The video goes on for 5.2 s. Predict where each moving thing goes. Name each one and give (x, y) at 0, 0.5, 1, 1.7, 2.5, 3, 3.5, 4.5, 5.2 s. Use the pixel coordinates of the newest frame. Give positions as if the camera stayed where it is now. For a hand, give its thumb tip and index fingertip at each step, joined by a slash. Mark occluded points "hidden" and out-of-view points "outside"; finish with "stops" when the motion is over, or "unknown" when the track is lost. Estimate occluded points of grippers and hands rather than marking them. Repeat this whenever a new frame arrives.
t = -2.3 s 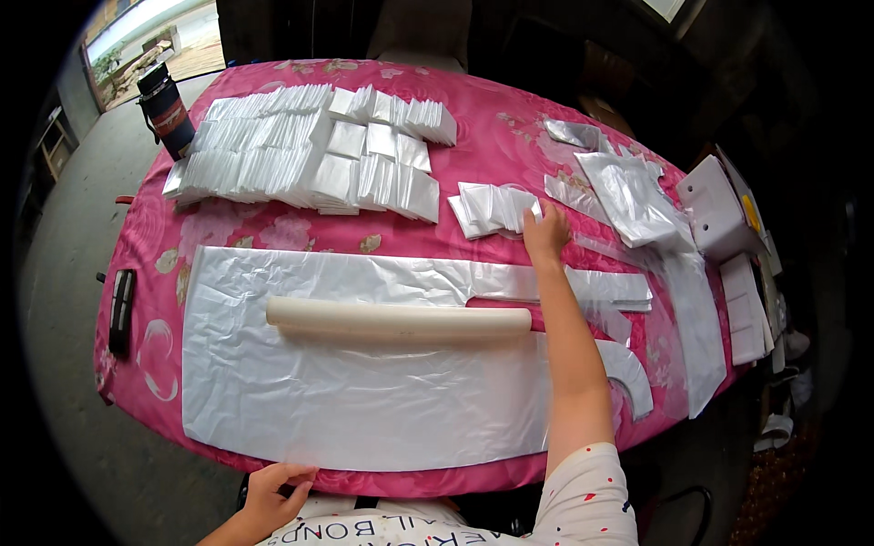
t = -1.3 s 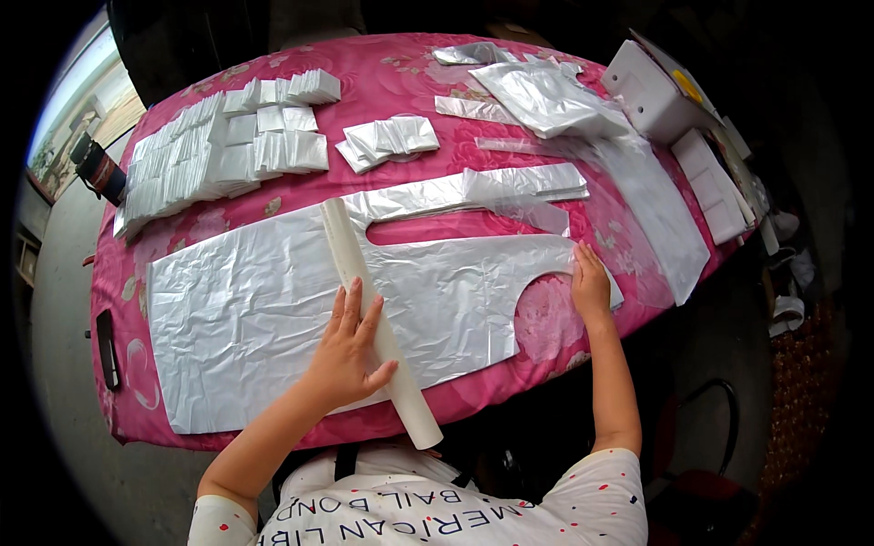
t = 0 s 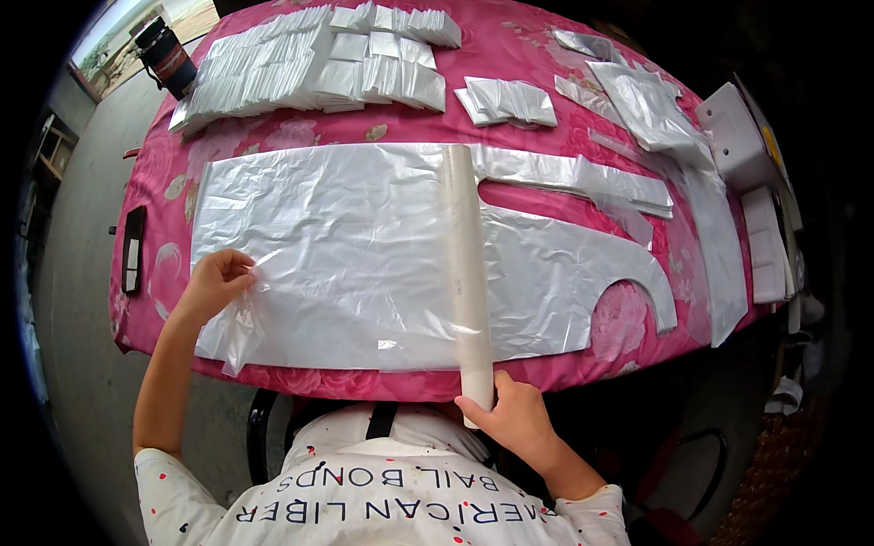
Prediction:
white plastic tube: (468, 280) (472, 287) (467, 285) (472, 280) (472, 280) (473, 286) (304, 296) (203, 294) (322, 278)
thin white plastic apron: (362, 266) (359, 264) (359, 256) (364, 250) (349, 242) (347, 249) (310, 258) (219, 261) (339, 243)
left hand: (247, 276)/(249, 266) (446, 315)/(449, 267) (447, 318)/(446, 268) (449, 322)/(449, 270) (460, 312)/(458, 269) (463, 328)/(456, 262) (223, 339)/(209, 288) (232, 426)/(248, 382) (306, 404)/(345, 380)
right hand: (457, 402)/(491, 391) (457, 409)/(491, 400) (465, 192)/(468, 222) (686, 163)/(678, 145) (222, 308)/(204, 272) (486, 322)/(477, 278) (284, 416)/(250, 382) (186, 252)/(207, 225) (295, 271)/(310, 239)

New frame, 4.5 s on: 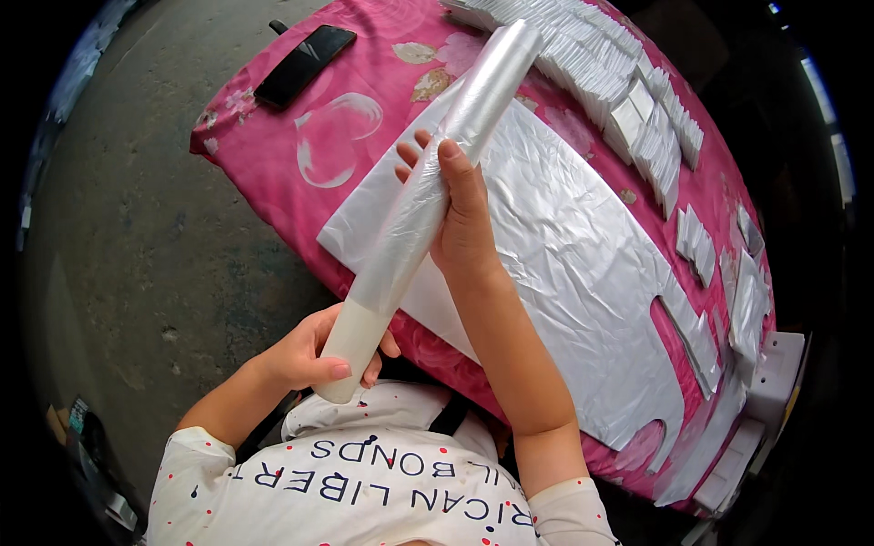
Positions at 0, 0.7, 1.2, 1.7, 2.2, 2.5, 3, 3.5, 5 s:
white plastic tube: (423, 205) (567, 300) (485, 324) (489, 327) (468, 349) (409, 381) (563, 347) (571, 319) (622, 266)
thin white plastic apron: (440, 175) (590, 281) (508, 306) (523, 318) (552, 329) (600, 337) (570, 319) (579, 303) (552, 330)
left hand: (352, 371)/(387, 323) (485, 404)/(489, 382) (411, 359)/(409, 388) (415, 386)/(409, 388) (396, 395)/(393, 383) (325, 399)/(335, 387) (520, 369)/(566, 349) (486, 423)/(531, 380) (477, 417)/(512, 409)
right hand: (442, 145)/(451, 128) (576, 290)/(566, 251) (634, 305)/(638, 289) (605, 280)/(595, 277) (641, 293)/(633, 296) (685, 325)/(678, 326) (653, 276)/(646, 278) (642, 296)/(648, 278) (616, 309)/(625, 281)

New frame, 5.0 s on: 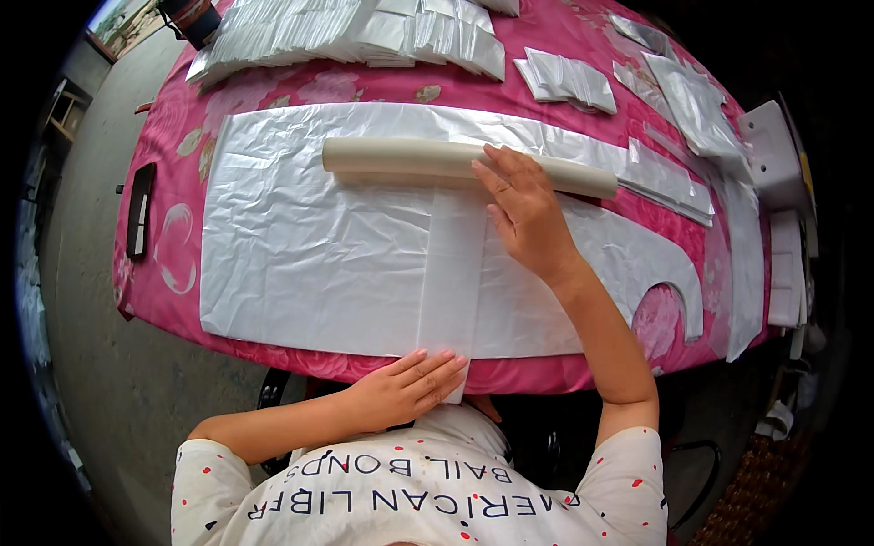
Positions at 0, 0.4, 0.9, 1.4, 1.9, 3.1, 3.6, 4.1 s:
thin white plastic apron: (452, 273) (453, 276) (460, 254) (458, 248) (459, 233) (456, 266) (458, 260) (466, 262)
left hand: (429, 398)/(458, 372) (424, 389)/(452, 357) (431, 326)/(422, 250) (464, 343)/(454, 268) (433, 299)/(455, 251) (436, 283)/(415, 224) (468, 306)/(473, 248) (491, 326)/(463, 233)
right hand: (497, 210)/(475, 177) (475, 346)/(448, 321) (474, 289)/(475, 290) (472, 292)/(484, 268) (487, 278)/(466, 241) (472, 272)/(485, 298) (473, 267)/(485, 292) (477, 278)/(488, 294)

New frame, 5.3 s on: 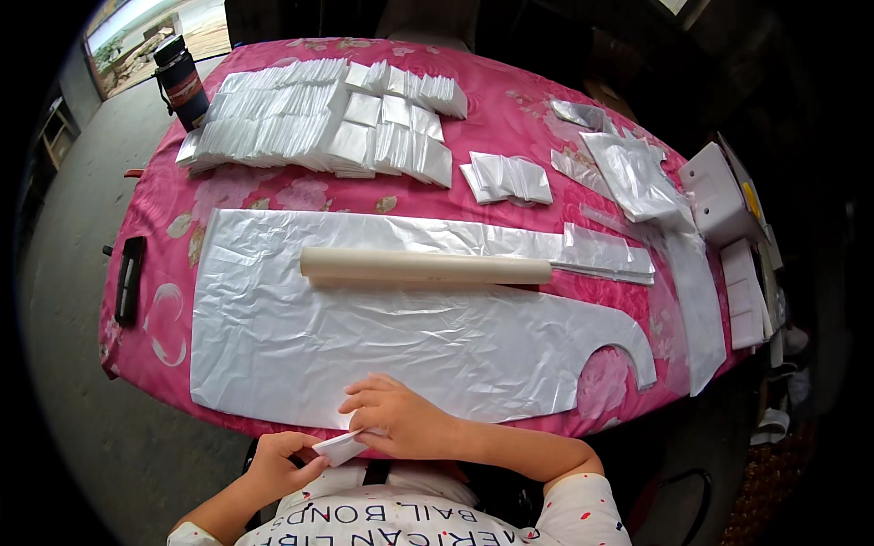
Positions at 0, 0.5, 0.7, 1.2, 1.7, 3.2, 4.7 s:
white plastic tube: (426, 268) (426, 268) (426, 268) (451, 291) (456, 358) (476, 356) (462, 350)
thin white plastic apron: (341, 445) (538, 183) (545, 190) stops
thin white plastic apron: (389, 321) (389, 321) (389, 321) (389, 321) (389, 321) (398, 322) (360, 322)
left hand: (323, 459)/(324, 448) (328, 445)/(335, 435) (332, 445)/(337, 435) (396, 437)/(408, 409) (468, 411)/(472, 358) (457, 395)/(459, 394) (268, 345)/(273, 352)
right hand: (362, 431)/(361, 424) (545, 185)/(551, 181) (541, 190)/(555, 180) (516, 333)/(519, 299) (518, 383)/(525, 349) (460, 402)/(472, 377) (466, 466)/(483, 453)

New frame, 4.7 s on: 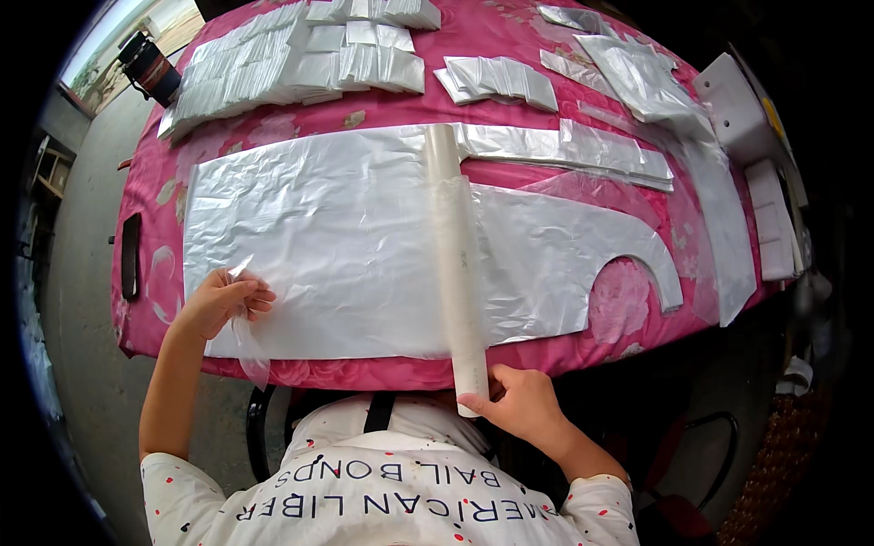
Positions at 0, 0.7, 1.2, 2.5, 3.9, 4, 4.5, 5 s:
white plastic tube: (456, 266) (465, 269) (451, 273) (464, 258) (288, 275) (272, 279) (232, 273) (255, 264)
thin white plastic apron: (362, 253) (355, 250) (355, 242) (346, 239) (308, 245) (291, 244) (255, 244) (285, 219)
left hand: (252, 283)/(260, 289) (425, 288)/(430, 240) (432, 288)/(429, 243) (448, 288)/(443, 243) (182, 301)/(197, 285) (178, 337)/(190, 321) (252, 384)/(209, 351) (230, 420)/(291, 371)
right hand: (464, 399)/(487, 384) (458, 401)/(476, 394) (450, 195)/(452, 219) (208, 256)/(204, 229) (265, 413)/(237, 377) (261, 352)/(241, 320) (197, 290)/(181, 251) (186, 241)/(200, 218)

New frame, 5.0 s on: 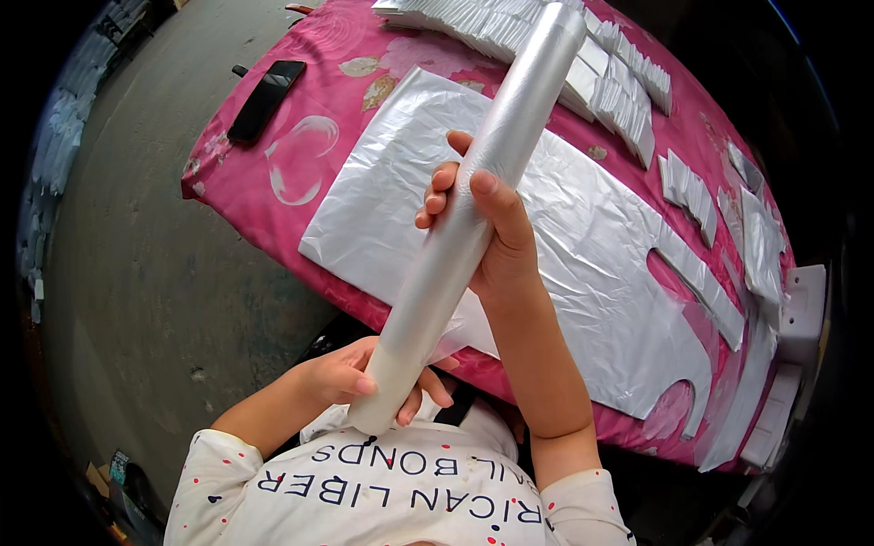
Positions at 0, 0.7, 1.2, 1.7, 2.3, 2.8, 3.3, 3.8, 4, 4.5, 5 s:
white plastic tube: (464, 218) (486, 267) (435, 322) (438, 327) (392, 389) (504, 313) (517, 296) (631, 300) (682, 318) (535, 289) (583, 216)
thin white plastic apron: (481, 184) (528, 247) (476, 309) (481, 310) (617, 302) (547, 293) (555, 282) (544, 291) (550, 290) (532, 292) (528, 302)
left hand: (378, 379)/(446, 344) (431, 321)/(441, 339) (377, 350)/(395, 394) (375, 372)/(398, 391) (319, 412)/(338, 404) (487, 323)/(521, 298) (475, 412)/(518, 373) (476, 419)/(523, 381) (474, 401)/(526, 370) (479, 387)/(520, 378) (468, 393)/(502, 385)
right hand: (483, 167)/(454, 137) (531, 230)/(530, 216) (592, 240)/(580, 243) (568, 252)/(565, 258) (700, 280)/(694, 285) (624, 224)/(621, 233) (632, 219)/(636, 201) (630, 344)/(656, 314) (665, 359)/(693, 335) (571, 317)/(572, 279) (559, 329)/(547, 296)

